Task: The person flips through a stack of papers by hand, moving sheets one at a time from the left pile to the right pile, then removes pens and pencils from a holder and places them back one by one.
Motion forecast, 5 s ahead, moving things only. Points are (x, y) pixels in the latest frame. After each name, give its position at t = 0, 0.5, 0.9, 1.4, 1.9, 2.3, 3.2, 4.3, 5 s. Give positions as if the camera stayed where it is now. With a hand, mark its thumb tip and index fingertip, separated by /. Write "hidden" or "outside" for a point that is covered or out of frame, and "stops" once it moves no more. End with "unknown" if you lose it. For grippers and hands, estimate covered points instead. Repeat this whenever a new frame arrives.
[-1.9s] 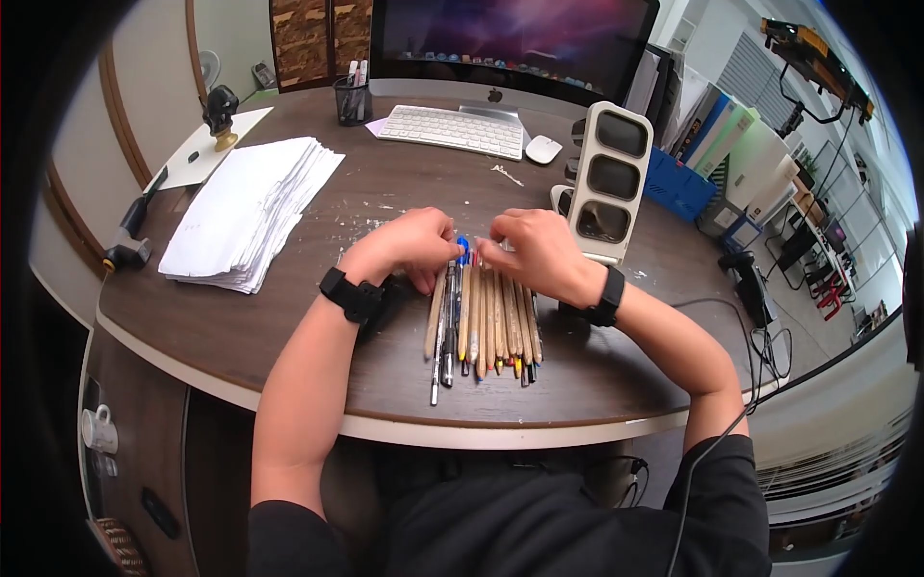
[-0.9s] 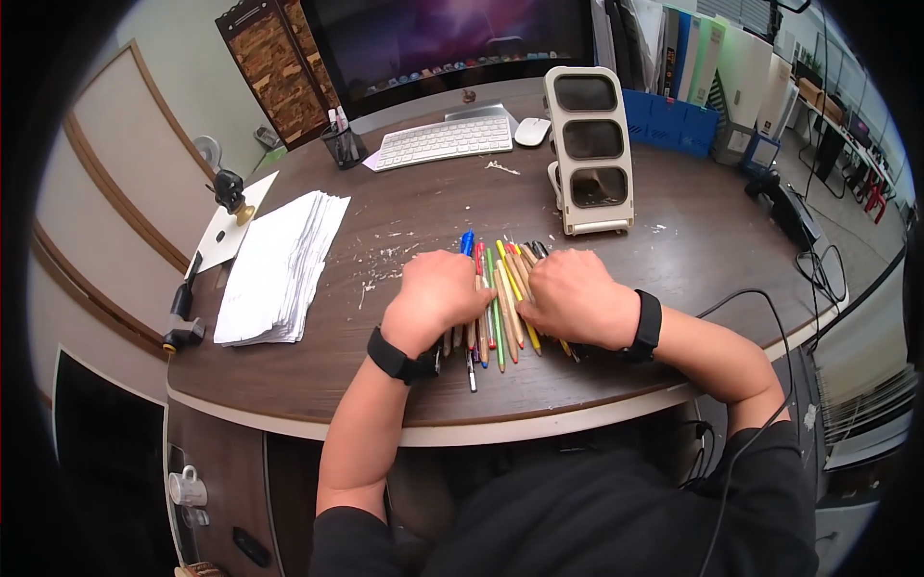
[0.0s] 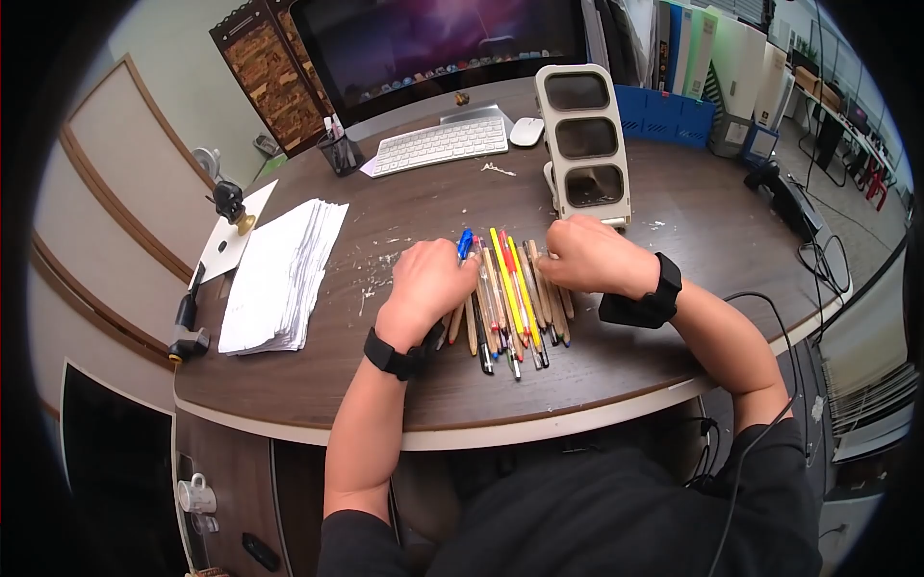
beige three-slot pen holder: (585, 144) (585, 144) (585, 144) (585, 144) (585, 144) (585, 144) (585, 144) (584, 146) (560, 147)
left hand: (479, 260)/(442, 277) (497, 275)/(462, 283) (495, 261)/(466, 285) (499, 263)/(454, 274) (482, 277)/(448, 284) (493, 273)/(461, 265) (458, 284)/(456, 263) (448, 287)/(446, 263) (441, 286)/(440, 269)
right hand: (547, 258)/(572, 261) (532, 286)/(558, 273) (524, 257)/(537, 241) (527, 273)/(558, 274) (530, 285)/(568, 273) (507, 295)/(558, 280) (550, 268)/(558, 266) (611, 193)/(631, 206) (592, 177)/(621, 191)

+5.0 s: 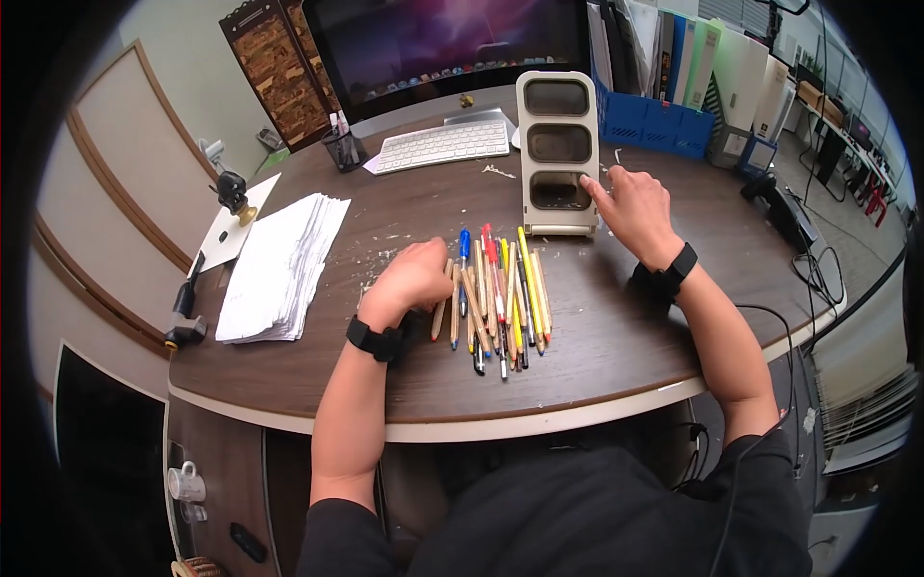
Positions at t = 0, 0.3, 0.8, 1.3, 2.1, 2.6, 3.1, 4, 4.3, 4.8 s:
short wooden pencil: (440, 304) (451, 231) (536, 225) (564, 195) (574, 194) hidden hidden hidden hidden hidden
short wooden pencil: (455, 309) (455, 309) (455, 309) (451, 309) (526, 236) (562, 201) (560, 198) hidden hidden hidden
short wooden pencil: (476, 313) (476, 313) (476, 313) (476, 313) (476, 313) (476, 313) (478, 318) (483, 275) (538, 250) (563, 196)
left hand: (438, 282)/(438, 265) (439, 248)/(436, 237) (489, 231)/(482, 228) (445, 295)/(437, 295) (512, 248)/(507, 238) (457, 270)/(444, 272) (470, 280)/(443, 295) (489, 260)/(475, 271) (522, 246)/(521, 260) (468, 269)/(447, 274)
right hand: (589, 182)/(617, 196) (563, 200)/(579, 213) (545, 227)/(551, 216) (567, 202)/(571, 191) (535, 246)/(534, 233) (574, 212)/(573, 199) (584, 199)/(582, 198) (540, 242)/(538, 233) (519, 276)/(522, 272) (568, 210)/(565, 189)

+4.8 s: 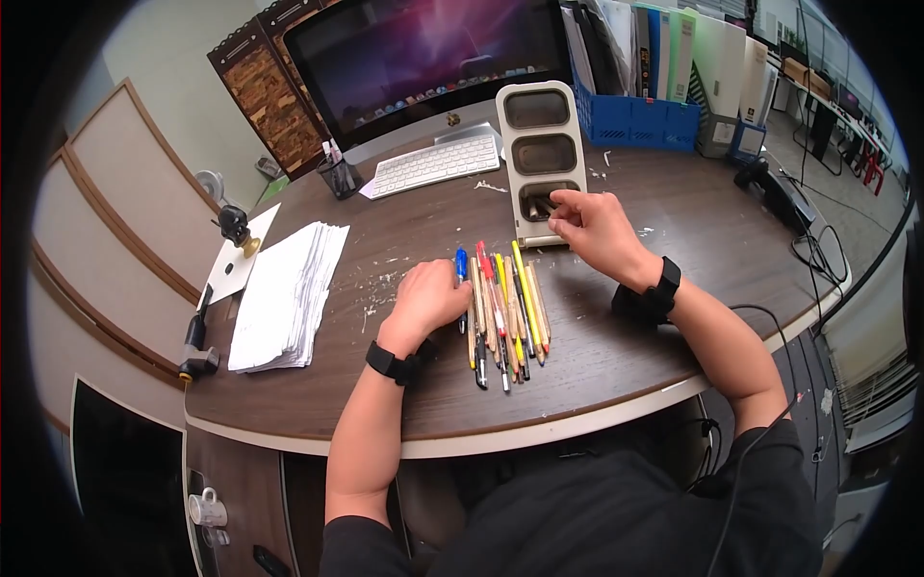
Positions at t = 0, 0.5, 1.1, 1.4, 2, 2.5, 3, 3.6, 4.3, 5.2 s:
blue-capped pen: (462, 277) (462, 248) (570, 163) (558, 166) stops
short wooden pencil: (472, 332) (472, 332) (472, 332) (467, 329) (527, 249) (554, 212) hidden hidden hidden hidden
black gel pen: (481, 361) (481, 361) (481, 361) (481, 361) (481, 361) (477, 352) (456, 347) (514, 305) (553, 168) (549, 165)
short wooden pencil: hidden hidden hidden hidden hidden (475, 297) (475, 297) (472, 298) (469, 299) (562, 199)
left hand: (465, 286)/(446, 293) (455, 275)/(444, 276) (463, 286)/(448, 293) (463, 310)/(449, 317) (503, 264)/(500, 261) (470, 292)/(457, 295) (461, 292)/(454, 283) (519, 277)/(506, 265) (463, 291)/(453, 300) (478, 275)/(460, 280)
right hand: (556, 221)/(551, 200) (544, 231)/(544, 224) (574, 176)/(580, 150) (565, 191)/(568, 167) (527, 246)/(525, 247) (563, 213)/(561, 197) (562, 212)/(559, 210) (510, 266)/(510, 284) (564, 193)/(565, 169) (568, 203)/(569, 194)

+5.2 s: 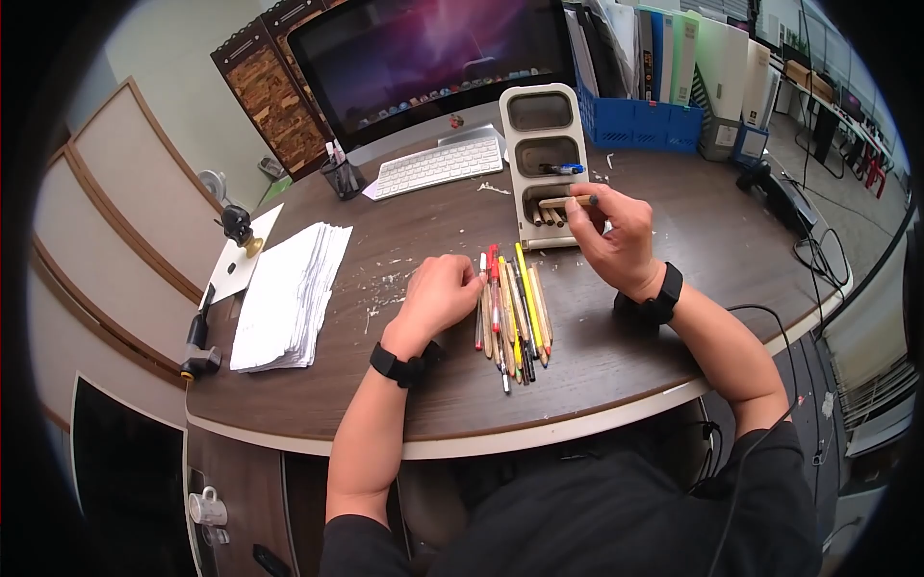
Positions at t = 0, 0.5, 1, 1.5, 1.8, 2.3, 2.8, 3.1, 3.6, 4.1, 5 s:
short wooden pencil: (487, 320) (486, 327) (508, 280) (573, 190) (572, 192) (564, 207) (558, 211) hidden hidden hidden hidden
clear pen with red cap: (481, 303) (481, 303) (481, 303) (481, 303) (480, 304) (480, 305) (474, 307) (468, 284) (576, 213) (540, 173) (547, 176)
left hand: (482, 276)/(463, 282) (485, 293)/(467, 296) (510, 277)/(494, 279) (474, 283)/(461, 283) (485, 289)/(466, 292) (478, 293)/(466, 293) (471, 296)/(461, 299) (466, 279)/(455, 281) (488, 249)/(477, 240) (496, 289)/(479, 299) (490, 304)/(470, 309)
right hand: (571, 206)/(572, 196) (566, 209)/(563, 187) (512, 275)/(513, 288) (590, 181)/(590, 178) (579, 194)/(582, 183) (589, 213)/(576, 205) (587, 220)/(567, 203) (570, 219)/(558, 205) (564, 215)/(571, 199) (569, 191)/(570, 158) (547, 226)/(544, 220)

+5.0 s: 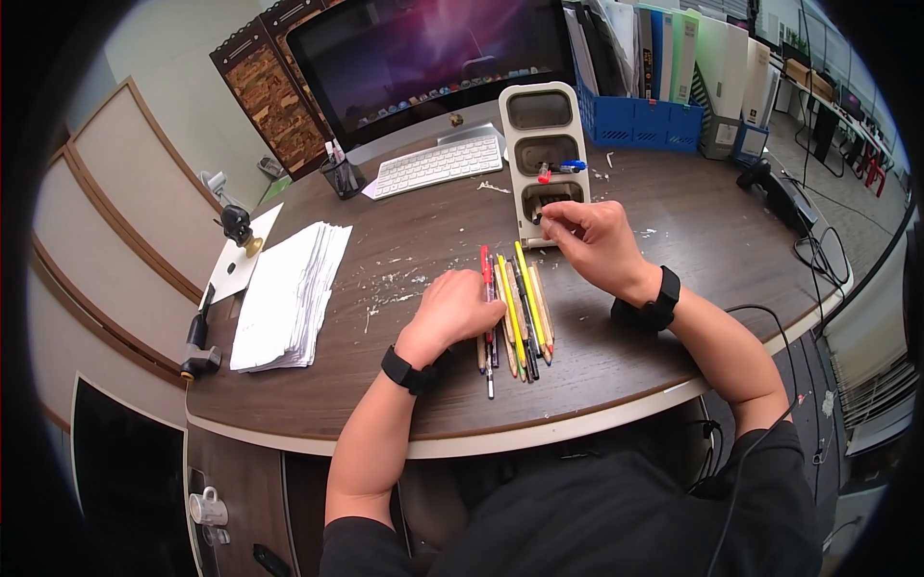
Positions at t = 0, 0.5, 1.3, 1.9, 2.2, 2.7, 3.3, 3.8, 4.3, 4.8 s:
red gel pen: (488, 281) (535, 235) (538, 176) (528, 175) stops
short wooden pencil: (481, 349) (481, 349) (480, 333) (517, 270) (568, 212) (557, 207) hidden hidden hidden hidden
thin black pen with silver end: (489, 353) (489, 353) (489, 353) (489, 353) (489, 353) (491, 333) (482, 292) (589, 170) (546, 197) (542, 223)
dark purple pencil: (495, 338) (495, 338) (495, 338) (495, 338) (495, 338) (495, 338) (495, 338) (495, 338) (496, 315) (491, 314)
left hand: (490, 303)/(470, 308) (512, 274)/(499, 267) (478, 299)/(464, 301) (510, 276)/(506, 271) (499, 261)/(487, 270) (489, 304)/(471, 307) (489, 281)/(478, 279) (497, 287)/(477, 291) (496, 304)/(476, 309) (491, 306)/(476, 309)
right hand: (548, 225)/(544, 219) (533, 220)/(529, 238) (572, 186)/(566, 166) (512, 273)/(518, 284) (587, 194)/(583, 192) (565, 213)/(586, 212) (543, 242)/(555, 248) (604, 179)/(609, 164) (584, 174)/(588, 157) (560, 241)/(544, 228)

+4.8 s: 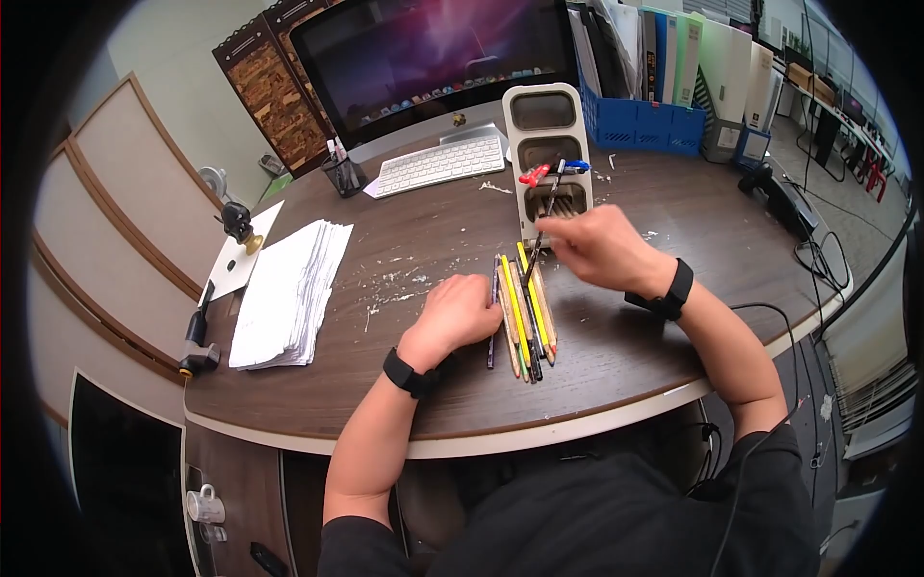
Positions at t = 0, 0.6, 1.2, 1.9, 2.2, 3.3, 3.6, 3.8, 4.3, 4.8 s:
thin black pen with silver end: (544, 224) (554, 200) (558, 171) (535, 176) stops
dark purple pencil: (494, 314) (493, 313) (491, 312) (491, 311) (490, 311) (611, 214) (586, 157) (577, 160) stops
short wooden pencil: hidden hidden (513, 340) (513, 340) (513, 340) (513, 340) (513, 340) (513, 340) (511, 335) (521, 290)
left hand: (492, 306)/(477, 309) (490, 305)/(477, 309) (491, 305)/(479, 309) (492, 304)/(479, 307) (493, 304)/(480, 307) (501, 264)/(491, 256) (505, 296)/(486, 299) (504, 300)/(486, 304) (502, 310)/(483, 317) (515, 289)/(503, 288)
right hand: (562, 242)/(547, 229) (555, 233)/(551, 221) (558, 183)/(555, 163) (534, 178)/(532, 173) (545, 184)/(536, 165) (603, 212)/(614, 208) (594, 172)/(599, 144) (608, 172)/(613, 148) (576, 221)/(578, 202) (531, 286)/(544, 291)

